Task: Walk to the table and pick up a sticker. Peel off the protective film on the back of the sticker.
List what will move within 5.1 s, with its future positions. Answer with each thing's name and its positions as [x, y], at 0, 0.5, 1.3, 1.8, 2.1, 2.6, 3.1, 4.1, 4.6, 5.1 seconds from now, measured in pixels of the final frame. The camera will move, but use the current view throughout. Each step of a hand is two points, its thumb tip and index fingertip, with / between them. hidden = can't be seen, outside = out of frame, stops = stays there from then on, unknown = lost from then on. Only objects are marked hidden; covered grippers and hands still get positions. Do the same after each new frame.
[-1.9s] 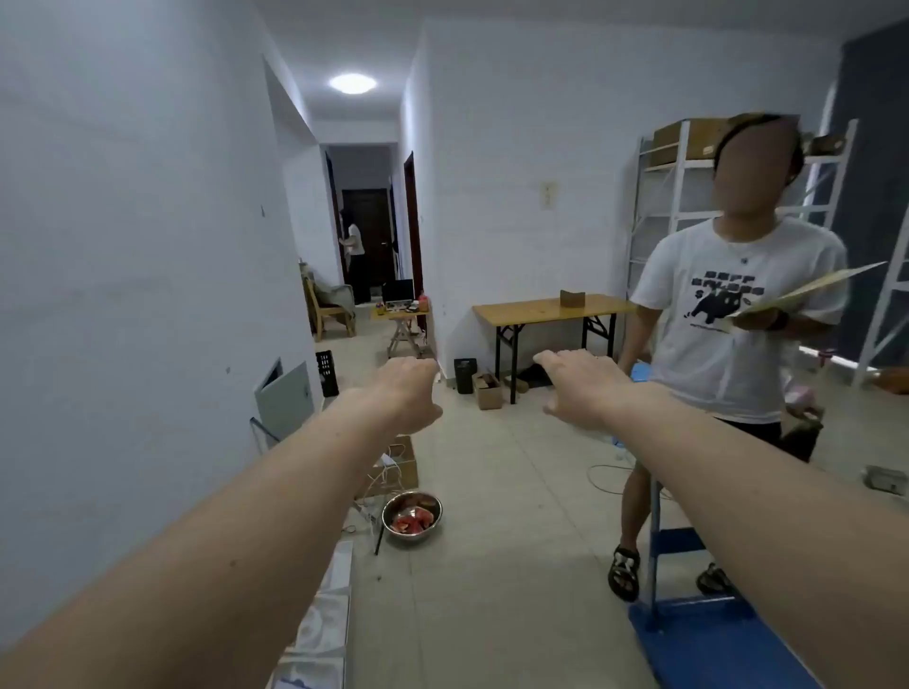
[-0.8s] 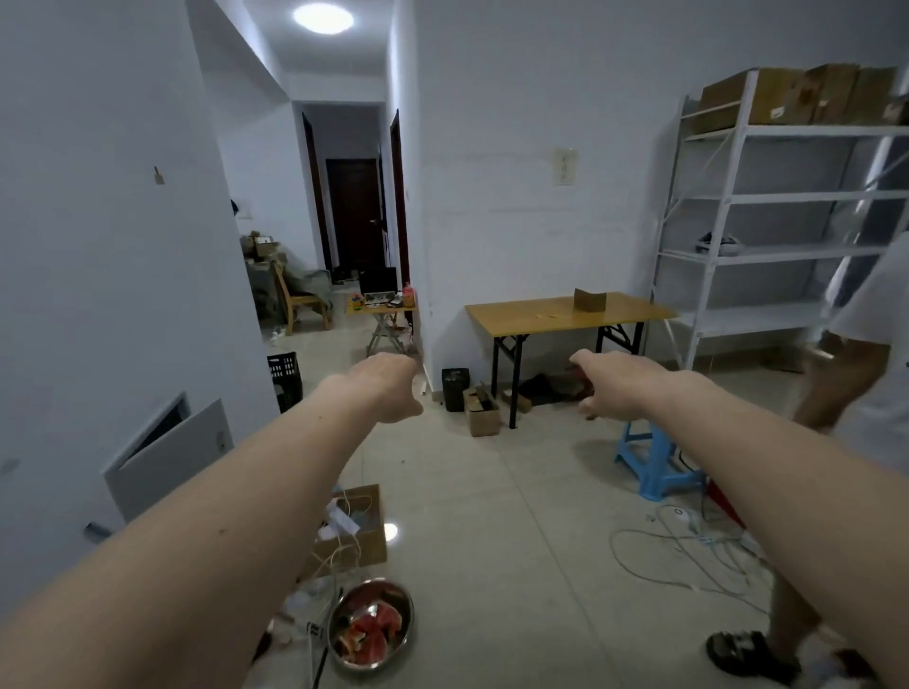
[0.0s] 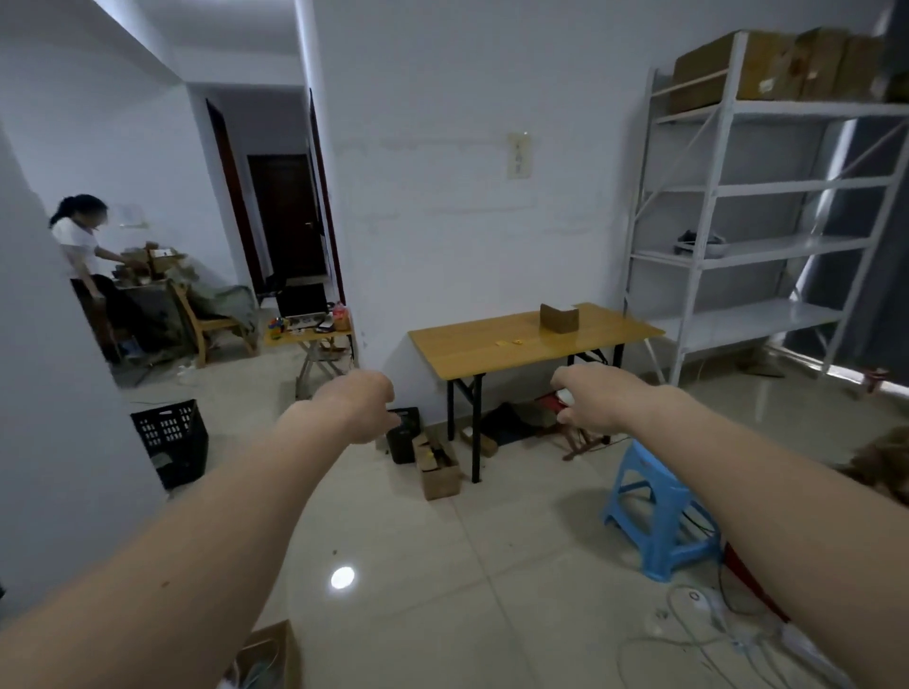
yellow and red fragile sticker: [517, 341] [517, 341] [517, 341] [517, 341] [517, 341] [517, 341] [517, 341] [517, 341] [521, 343] [558, 334]
left hand: [398, 415]/[390, 398] [424, 332]/[419, 323] [499, 301]/[495, 297] [524, 291]/[520, 289] [527, 288]/[523, 287] [527, 296]/[523, 297] [522, 323]/[522, 323] [522, 345]/[519, 344] [527, 344]/[522, 343] [560, 336]/[560, 336]
right hand: [558, 413]/[556, 392] [510, 334]/[509, 318] [542, 298]/[538, 291] [555, 286]/[551, 281] [556, 283]/[554, 281] [550, 293]/[544, 292] [547, 317]/[540, 320] [524, 342]/[519, 342] [524, 338]/[522, 341] [559, 328]/[558, 332]

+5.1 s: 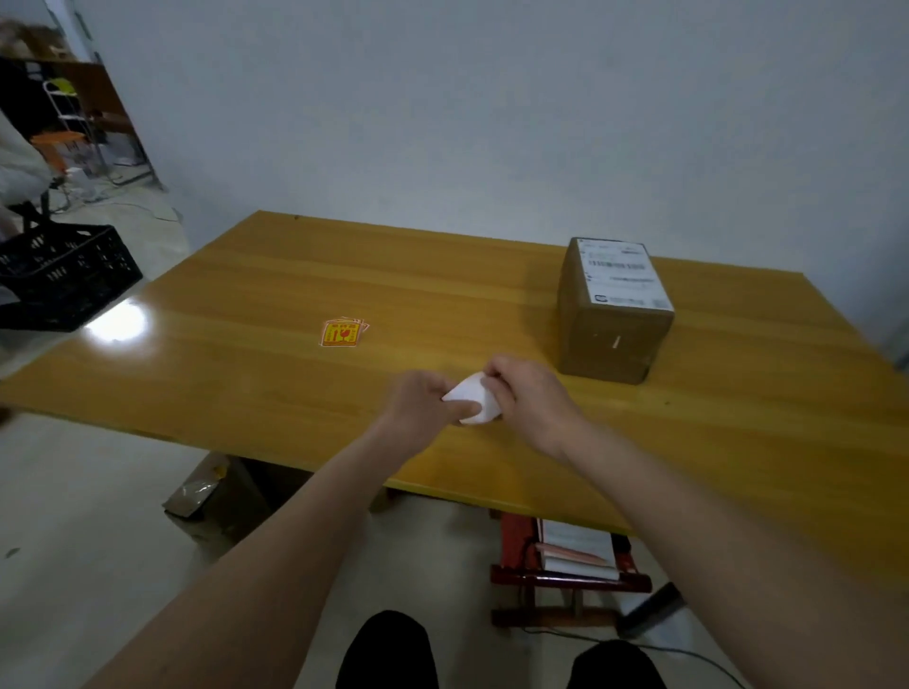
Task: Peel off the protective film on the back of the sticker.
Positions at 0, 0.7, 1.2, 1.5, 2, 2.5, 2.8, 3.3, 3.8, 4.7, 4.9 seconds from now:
yellow and red fragile sticker: [473, 399] [564, 411] [573, 430] [579, 416] [578, 399] [587, 383] [559, 395] [565, 404] [561, 379] [560, 400] [567, 387]
white sticker backing film: [473, 399] [568, 415] [577, 439] hidden hidden hidden hidden hidden hidden hidden hidden
left hand: [475, 411]/[465, 413] [552, 420]/[547, 431] [571, 433]/[553, 439] [571, 419]/[560, 422] [579, 410]/[577, 410] [574, 401]/[588, 404] [570, 400]/[581, 411] [564, 400]/[585, 418] [580, 389]/[577, 404] [563, 414]/[568, 412] [568, 402]/[569, 410]
right hand: [486, 375]/[485, 384] [583, 411]/[594, 427] [566, 428]/[587, 429] [592, 418]/[626, 434] [593, 443]/[591, 434] [576, 409]/[580, 400] [567, 411]/[566, 405] [575, 403]/[568, 414] [574, 400]/[566, 410] [570, 411]/[565, 422] [570, 413]/[567, 430]

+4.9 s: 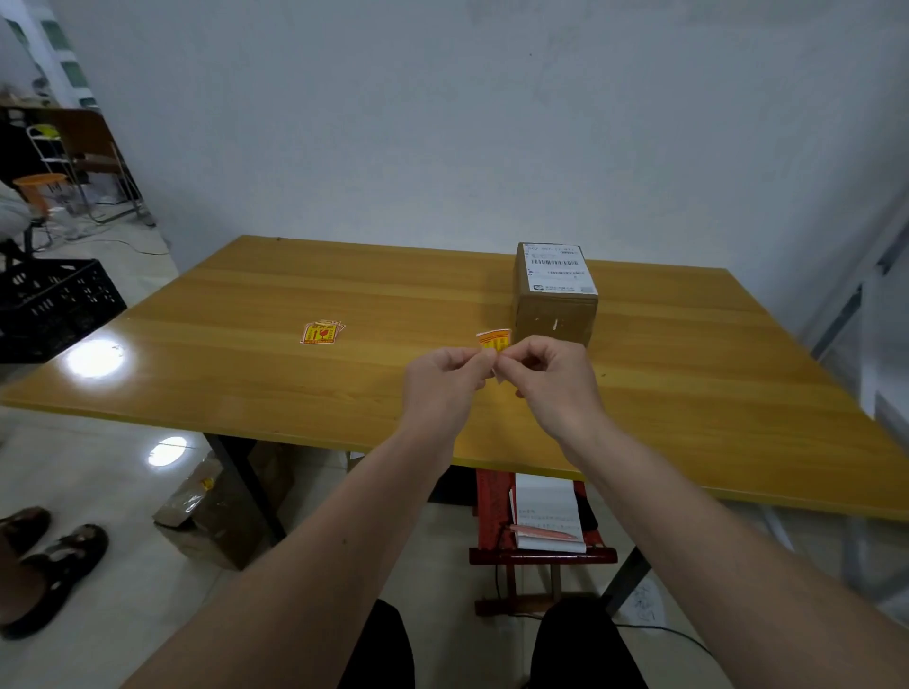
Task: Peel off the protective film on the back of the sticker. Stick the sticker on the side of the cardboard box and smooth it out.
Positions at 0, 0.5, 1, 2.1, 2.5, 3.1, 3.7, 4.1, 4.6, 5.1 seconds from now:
yellow and red fragile sticker: [494, 342] [494, 370] [497, 370] [506, 362] [521, 363] [532, 355] [517, 362] [519, 353] [538, 361] [545, 385]
white sticker backing film: hidden [491, 370] [491, 371] [477, 366] [476, 369] [476, 454] stops
left hand: [494, 351]/[495, 358] [491, 358]/[497, 361] [492, 367]/[496, 370] [465, 364]/[462, 363] [457, 367]/[455, 367] [505, 351]/[504, 370] [507, 363]/[502, 371] [520, 371]/[511, 369] [538, 378]/[505, 384] [547, 381]/[537, 375]
right hand: [496, 360]/[495, 374] [494, 363]/[489, 372] [498, 362]/[493, 369] [519, 352]/[510, 363] [528, 354]/[522, 364] [530, 364]/[530, 373] [526, 373]/[534, 376] [527, 348]/[536, 376] [546, 355]/[549, 362] [552, 379]/[557, 382]

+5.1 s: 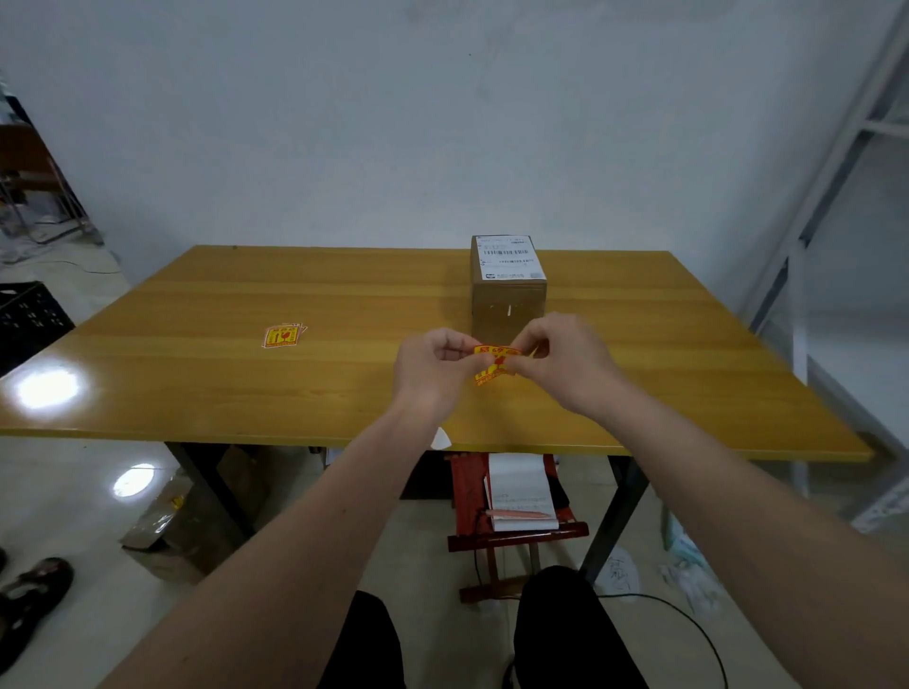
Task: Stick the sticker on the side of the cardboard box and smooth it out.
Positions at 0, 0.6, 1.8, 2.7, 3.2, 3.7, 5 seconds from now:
yellow and red fragile sticker: [493, 361] [498, 334] [504, 305] stops
left hand: [494, 358]/[484, 352] [498, 328]/[491, 325] [497, 301]/[485, 269] [494, 295]/[486, 271] [493, 295]/[486, 273] [492, 296]/[486, 274] [491, 320]/[486, 282]
right hand: [499, 355]/[504, 357] [504, 335]/[514, 326] [511, 295]/[514, 294] [513, 294]/[515, 296] [549, 276]/[544, 283] [506, 297]/[532, 269] [498, 304]/[532, 274]

